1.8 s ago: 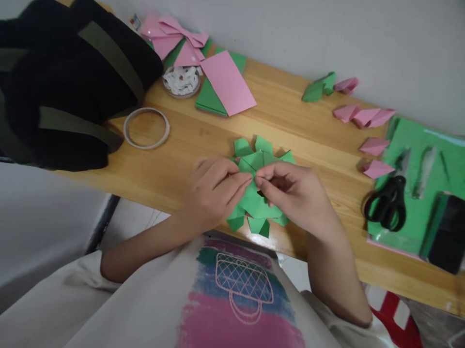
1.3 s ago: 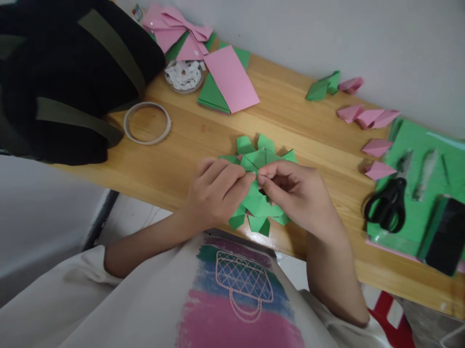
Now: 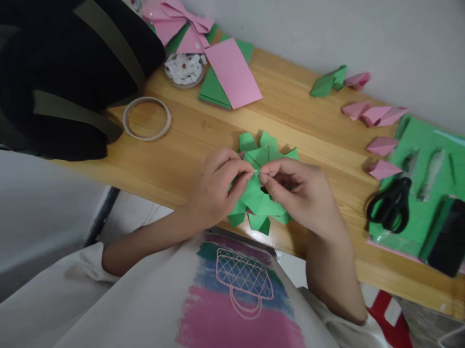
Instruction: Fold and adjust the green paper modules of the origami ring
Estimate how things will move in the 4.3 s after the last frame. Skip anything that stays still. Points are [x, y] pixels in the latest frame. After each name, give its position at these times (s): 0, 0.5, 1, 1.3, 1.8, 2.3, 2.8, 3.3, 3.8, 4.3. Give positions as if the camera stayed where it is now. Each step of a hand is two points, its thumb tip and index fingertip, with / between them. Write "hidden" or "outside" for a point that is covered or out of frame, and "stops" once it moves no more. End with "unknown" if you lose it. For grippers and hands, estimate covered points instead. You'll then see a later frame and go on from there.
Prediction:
small white tape backing scrap: hidden hidden hidden hidden [257, 169] [258, 169] [257, 170] [248, 166] [164, 48] [183, 58]
left hand: [250, 171]/[252, 175] [252, 175]/[255, 175] [255, 173]/[254, 179] [255, 173]/[252, 176] [249, 168]/[252, 172] [255, 172]/[253, 173] [252, 169]/[252, 173] [242, 163]/[244, 167] [161, 49]/[161, 54] [184, 50]/[177, 41]
right hand: [259, 177]/[258, 181] [260, 176]/[258, 181] [263, 175]/[260, 181] [264, 175]/[261, 182] [264, 174]/[261, 181] [264, 176]/[260, 181] [263, 175]/[260, 180] [263, 176]/[262, 179] [263, 176]/[257, 185] [270, 182]/[256, 182]

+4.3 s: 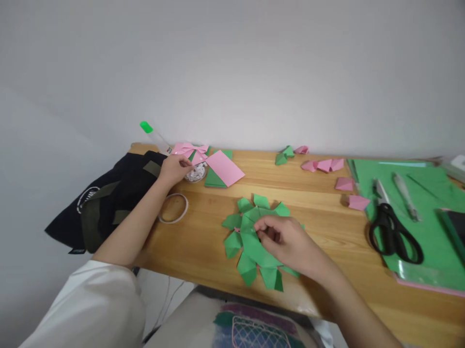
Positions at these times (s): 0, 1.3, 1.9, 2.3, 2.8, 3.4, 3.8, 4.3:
green paper origami ring: [263, 240] [262, 244] [280, 274] [287, 280] [296, 274] [284, 247] stops
left hand: [194, 164]/[190, 159] [248, 242]/[245, 242] [270, 290]/[263, 293] [266, 290]/[276, 290] [284, 302]/[287, 285] [280, 281]/[271, 270] [281, 292]/[271, 264] [279, 290]/[272, 264]
right hand: [264, 235]/[253, 238] [261, 247]/[255, 250] [280, 291]/[270, 271] [285, 298]/[277, 280] [297, 306]/[289, 260] [292, 287]/[273, 238] [285, 274]/[275, 237] [287, 278]/[279, 244]

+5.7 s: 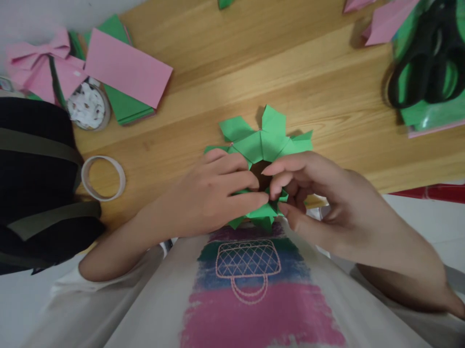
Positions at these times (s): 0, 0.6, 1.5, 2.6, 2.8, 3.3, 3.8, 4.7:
left hand: [255, 198]/[260, 200] [264, 202]/[266, 203] [265, 205]/[266, 204] [267, 196]/[262, 204] [268, 200]/[264, 202] [254, 193]/[262, 200] [256, 196]/[259, 203] [267, 209]/[262, 202]
right hand: [282, 207]/[266, 178] [284, 205]/[264, 178] [280, 204]/[265, 183] [276, 206]/[263, 178] [277, 206]/[261, 174] [274, 206]/[262, 174] [273, 204]/[263, 175] [269, 197]/[245, 176]

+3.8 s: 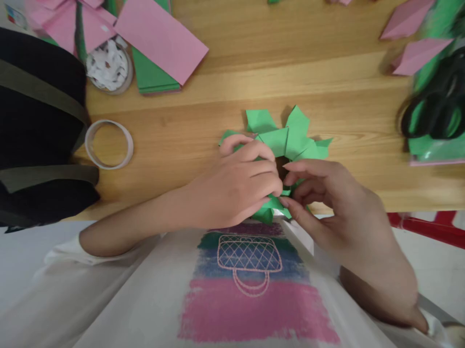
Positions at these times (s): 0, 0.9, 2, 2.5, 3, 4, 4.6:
left hand: [272, 190]/[271, 197] [277, 205]/[274, 197] [273, 197]/[271, 196] stops
right hand: [284, 201]/[283, 171] [282, 194]/[263, 170] [277, 192]/[259, 173] [276, 193]/[265, 168] [279, 191]/[283, 193] [293, 197]/[284, 199] [288, 184]/[275, 170]

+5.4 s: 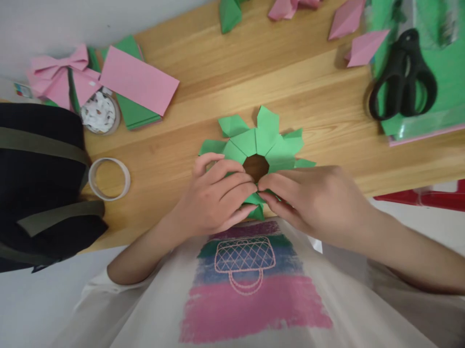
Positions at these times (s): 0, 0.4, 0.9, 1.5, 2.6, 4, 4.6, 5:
left hand: [258, 200]/[255, 189] [254, 196]/[252, 187] [255, 196]/[253, 187] [257, 196]/[251, 187] [256, 192]/[256, 179] [255, 193]/[252, 185] stops
right hand: [266, 191]/[267, 194] [277, 203]/[266, 198] [267, 180]/[273, 192] [262, 184]/[270, 189] [261, 187]/[269, 192] [274, 191]/[267, 194] [273, 180]/[287, 188] [274, 185]/[287, 190]

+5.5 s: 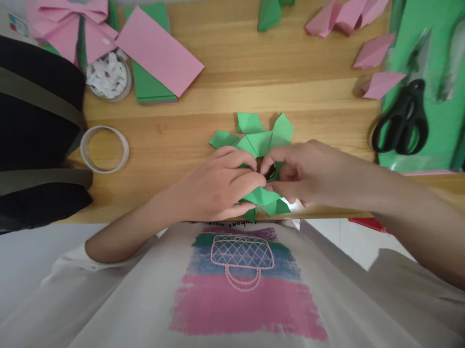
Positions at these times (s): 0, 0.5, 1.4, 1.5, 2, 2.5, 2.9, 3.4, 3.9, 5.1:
left hand: [258, 200]/[256, 188] [264, 195]/[259, 186] [260, 196]/[257, 185] [260, 197]/[259, 185] [260, 197]/[263, 186] [258, 196]/[262, 185] [258, 197]/[265, 186] [259, 197]/[267, 181] [258, 199]/[271, 180] [257, 202]/[257, 184]
right hand: [271, 190]/[267, 187] [254, 199]/[264, 203] [267, 197]/[264, 199] [268, 198]/[262, 199] [273, 197]/[275, 217] [284, 180]/[268, 170] [280, 174]/[287, 187] [278, 182]/[284, 191] [276, 183]/[292, 193] [272, 184]/[293, 193]

